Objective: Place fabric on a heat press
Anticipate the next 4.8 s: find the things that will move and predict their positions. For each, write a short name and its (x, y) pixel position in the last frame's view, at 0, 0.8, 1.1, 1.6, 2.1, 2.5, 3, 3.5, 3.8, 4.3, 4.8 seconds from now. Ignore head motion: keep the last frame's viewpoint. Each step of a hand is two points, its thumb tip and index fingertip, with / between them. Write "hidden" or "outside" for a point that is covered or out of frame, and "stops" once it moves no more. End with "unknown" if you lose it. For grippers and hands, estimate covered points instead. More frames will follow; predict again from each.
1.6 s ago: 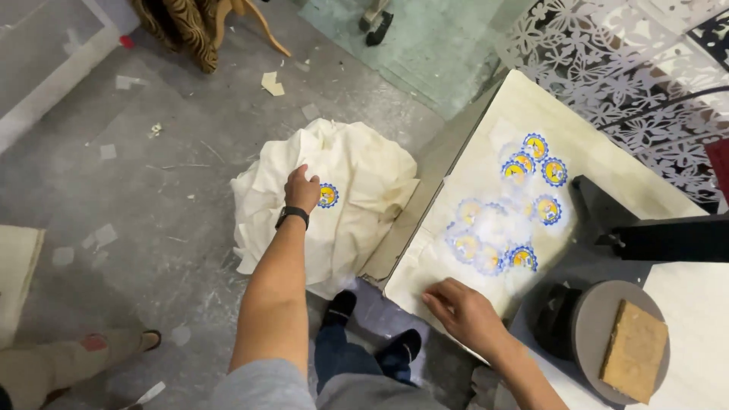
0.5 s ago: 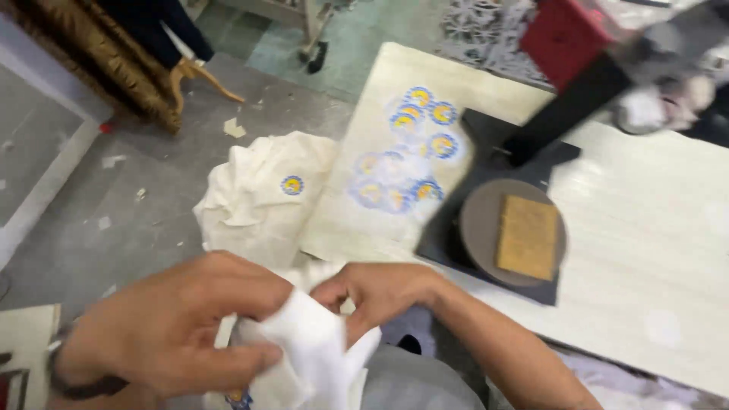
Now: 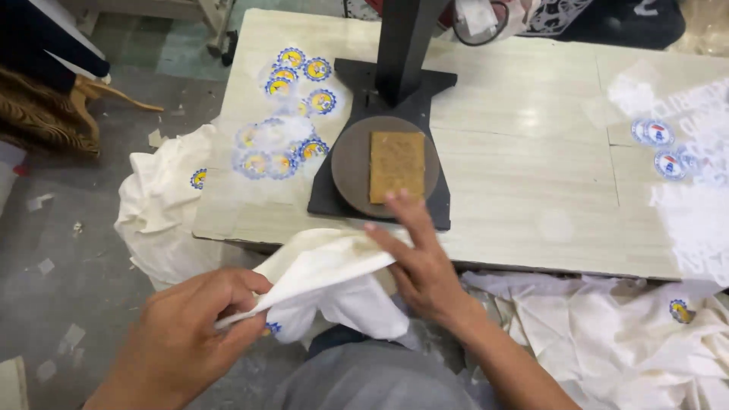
white shirt with pocket logo: (330, 285) (469, 242) (429, 161) (440, 169) (439, 175) (443, 159) (454, 164) (458, 161) (457, 153) (482, 145) (482, 145)
red and black heat press swing head with handle: (450, 14) (450, 14) (450, 14) (450, 14) (450, 14) (450, 14) (450, 14) outside outside (455, 81) (387, 82)
left hand: (261, 318)/(242, 310) (357, 240)/(340, 248) (350, 130)/(341, 139) (355, 128)/(350, 115) (355, 131)/(362, 126) (369, 135)/(379, 121) (426, 161)/(411, 118) (436, 168)/(423, 130) (435, 152)/(424, 125) outside outside
right hand: (394, 248)/(364, 230) (518, 242)/(508, 214) (472, 84)/(471, 28) (389, 151)/(379, 143) (409, 151)/(406, 149) (508, 141)/(501, 119) (432, 128)/(424, 114) outside outside outside outside

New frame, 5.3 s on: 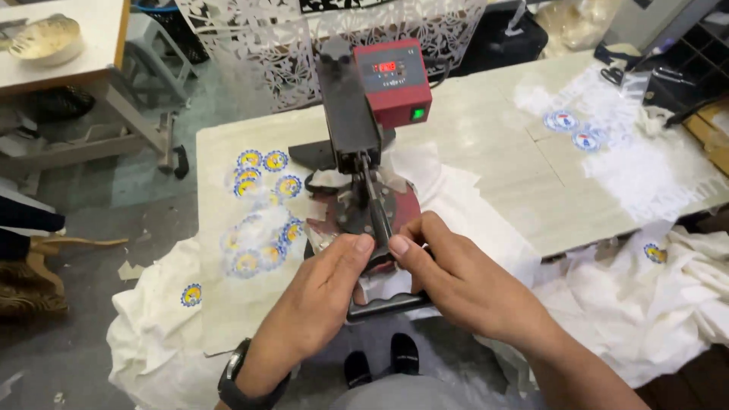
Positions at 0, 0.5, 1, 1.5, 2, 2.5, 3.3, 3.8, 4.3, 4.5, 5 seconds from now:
left hand: (365, 234)/(377, 270) (387, 225)/(388, 266) (385, 234)/(372, 260) (381, 224)/(366, 246) (378, 226)/(364, 247) (372, 225)/(365, 244) (365, 227)/(364, 245) (366, 232)/(365, 243) (369, 234)/(362, 250) stops
right hand: (397, 240)/(404, 261) (388, 230)/(403, 280) (387, 236)/(399, 260) (396, 191)/(409, 210) (411, 86)/(403, 80) (396, 181)/(405, 191) (382, 234)/(395, 248) stops

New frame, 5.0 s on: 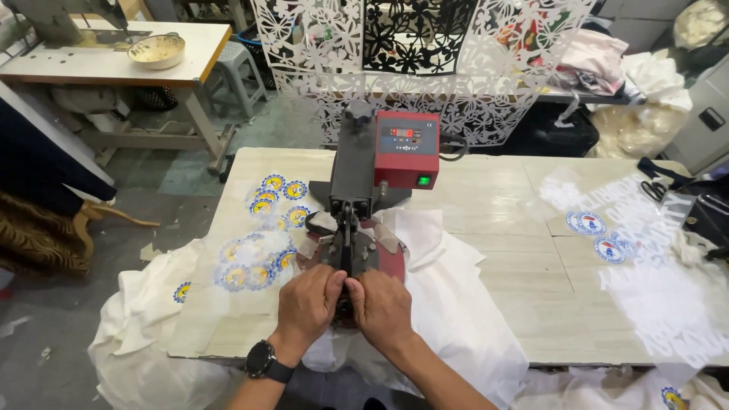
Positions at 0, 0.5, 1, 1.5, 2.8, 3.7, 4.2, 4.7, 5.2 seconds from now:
white shirt with pocket logo: (444, 313) (444, 313) (444, 313) (444, 313) (444, 313) (444, 313) (444, 313) (444, 313) (399, 277)
red and black heat press swing head with handle: (351, 211) (357, 212) (357, 217) (363, 213) (362, 216) (358, 222) (374, 233) (422, 148) (395, 130)
left hand: (340, 275)/(329, 293) (340, 274)/(331, 290) (338, 274)/(330, 289) (339, 273)/(328, 288) (337, 283)/(333, 281) (309, 64)/(313, 72) (332, 78)/(331, 87) (415, 91)/(391, 59) (326, 208)/(308, 247)
right hand: (352, 282)/(360, 294) (353, 282)/(362, 295) (352, 280)/(361, 294) (371, 240)/(379, 255) (349, 285)/(352, 281) (345, 62)/(350, 62) (364, 61)/(377, 96) unknown

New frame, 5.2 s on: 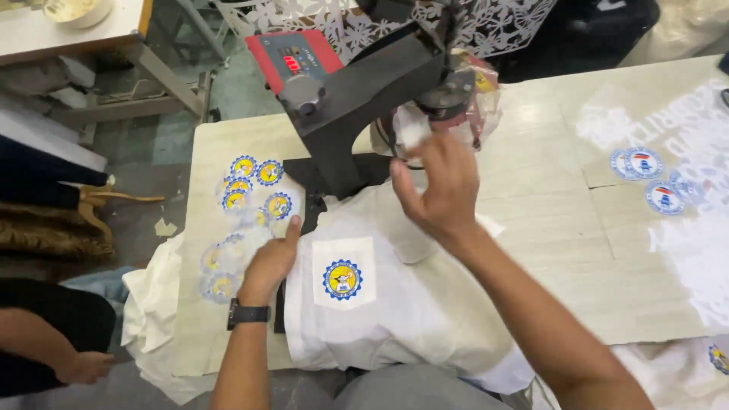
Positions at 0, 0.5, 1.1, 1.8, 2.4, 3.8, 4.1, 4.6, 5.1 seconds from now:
white shirt with pocket logo: (399, 290) (393, 292) (486, 345) (710, 409) (667, 404) hidden hidden hidden hidden
white shirt with pocket logo: (150, 313) (150, 313) (150, 313) (150, 313) (150, 313) (150, 313) (150, 313) (149, 304) (63, 336)
left hand: (301, 210)/(295, 247) (308, 219)/(306, 218) (439, 295)/(446, 293) outside outside/(655, 341) (217, 370)/(226, 365) (141, 301)/(144, 298) (176, 265)/(170, 274) (101, 284)/(104, 293)
right hand: (396, 156)/(412, 145) (392, 222)/(427, 209) (622, 400)/(608, 375) outside outside (302, 380)/(302, 375) (227, 363)/(232, 356) (231, 350)/(246, 344) (222, 325)/(237, 295)

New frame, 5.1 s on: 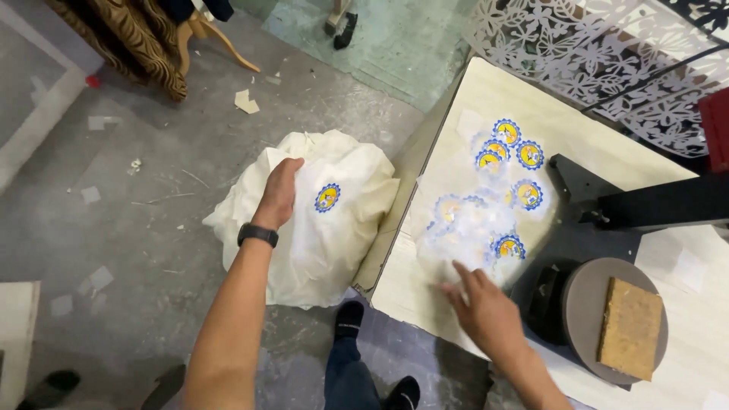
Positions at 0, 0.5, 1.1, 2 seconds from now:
white shirt with pocket logo: (313, 216) outside outside (578, 402)
left hand: (302, 163)/(299, 174) outside outside outside/(598, 342)
right hand: (443, 289)/(452, 263) outside/(409, 306) outside outside/(650, 357)

